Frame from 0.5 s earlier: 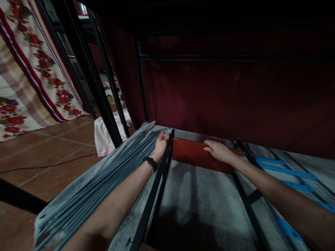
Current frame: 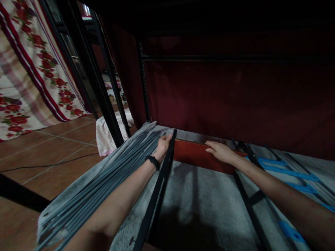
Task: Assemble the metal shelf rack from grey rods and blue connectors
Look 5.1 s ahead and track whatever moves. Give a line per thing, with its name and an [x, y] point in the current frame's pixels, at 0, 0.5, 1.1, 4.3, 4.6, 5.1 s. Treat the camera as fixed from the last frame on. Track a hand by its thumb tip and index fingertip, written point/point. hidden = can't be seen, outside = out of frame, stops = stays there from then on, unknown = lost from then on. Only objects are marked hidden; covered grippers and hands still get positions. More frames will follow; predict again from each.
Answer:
small wooden shelf with black metal frame: [203, 155] [203, 155] [202, 155] hidden [207, 154] [212, 154]
right hand: [207, 149]/[203, 146] [207, 149]/[203, 144] [206, 149]/[203, 145] [254, 138]/[247, 137] [252, 152]/[250, 155] [254, 147]/[250, 156]

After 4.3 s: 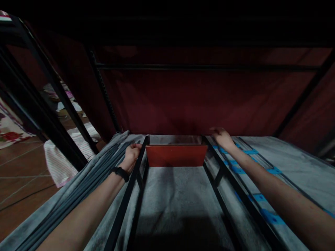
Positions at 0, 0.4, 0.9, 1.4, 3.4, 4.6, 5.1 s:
small wooden shelf with black metal frame: hidden [177, 155] [180, 154] [176, 154] [176, 155] [175, 155] [191, 137]
right hand: [210, 133]/[206, 133] [211, 145]/[211, 147] [211, 140]/[210, 148] [210, 141]/[207, 147] [211, 143]/[209, 148] unknown

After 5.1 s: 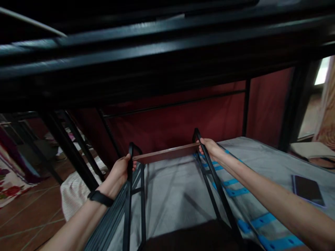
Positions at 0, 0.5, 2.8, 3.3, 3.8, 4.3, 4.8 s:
small wooden shelf with black metal frame: [166, 154] [195, 146] outside outside outside outside outside
right hand: [200, 139]/[198, 142] [292, 107]/[267, 123] unknown

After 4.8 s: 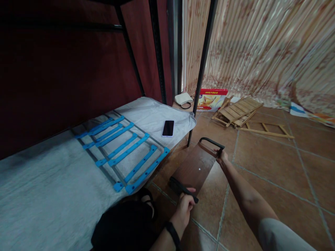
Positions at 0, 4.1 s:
left hand: [193, 205]/[193, 194] [195, 205]/[190, 203]

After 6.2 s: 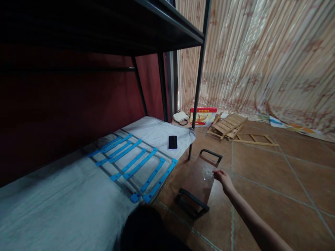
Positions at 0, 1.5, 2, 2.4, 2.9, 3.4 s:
rack side frame of grey rods and blue connectors: hidden [120, 168] [78, 189] [79, 199] [98, 187] [92, 190]
right hand: [215, 173]/[215, 173] [131, 151]/[138, 150] [67, 177]/[82, 174] [82, 183]/[88, 184] [110, 170]/[113, 168] [95, 180]/[101, 177]

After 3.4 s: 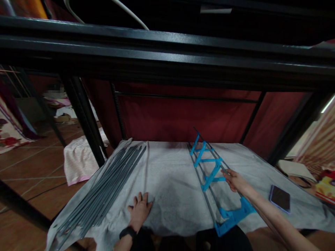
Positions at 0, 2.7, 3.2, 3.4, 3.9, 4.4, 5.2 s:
rack side frame of grey rods and blue connectors: [212, 176] [205, 175] [205, 178] [205, 179] [205, 181] [207, 182] [204, 188]
grey metal rod: hidden [124, 181] [134, 193] [145, 199] [151, 195] [144, 191] [125, 179]
left hand: [148, 203]/[147, 194] [125, 182]/[127, 182] [134, 199]/[136, 193] [138, 206]/[142, 201] [151, 195]/[158, 188] [156, 185]/[159, 180] [147, 173]/[151, 168]
right hand: [220, 173]/[220, 173] [209, 162]/[211, 164] unknown

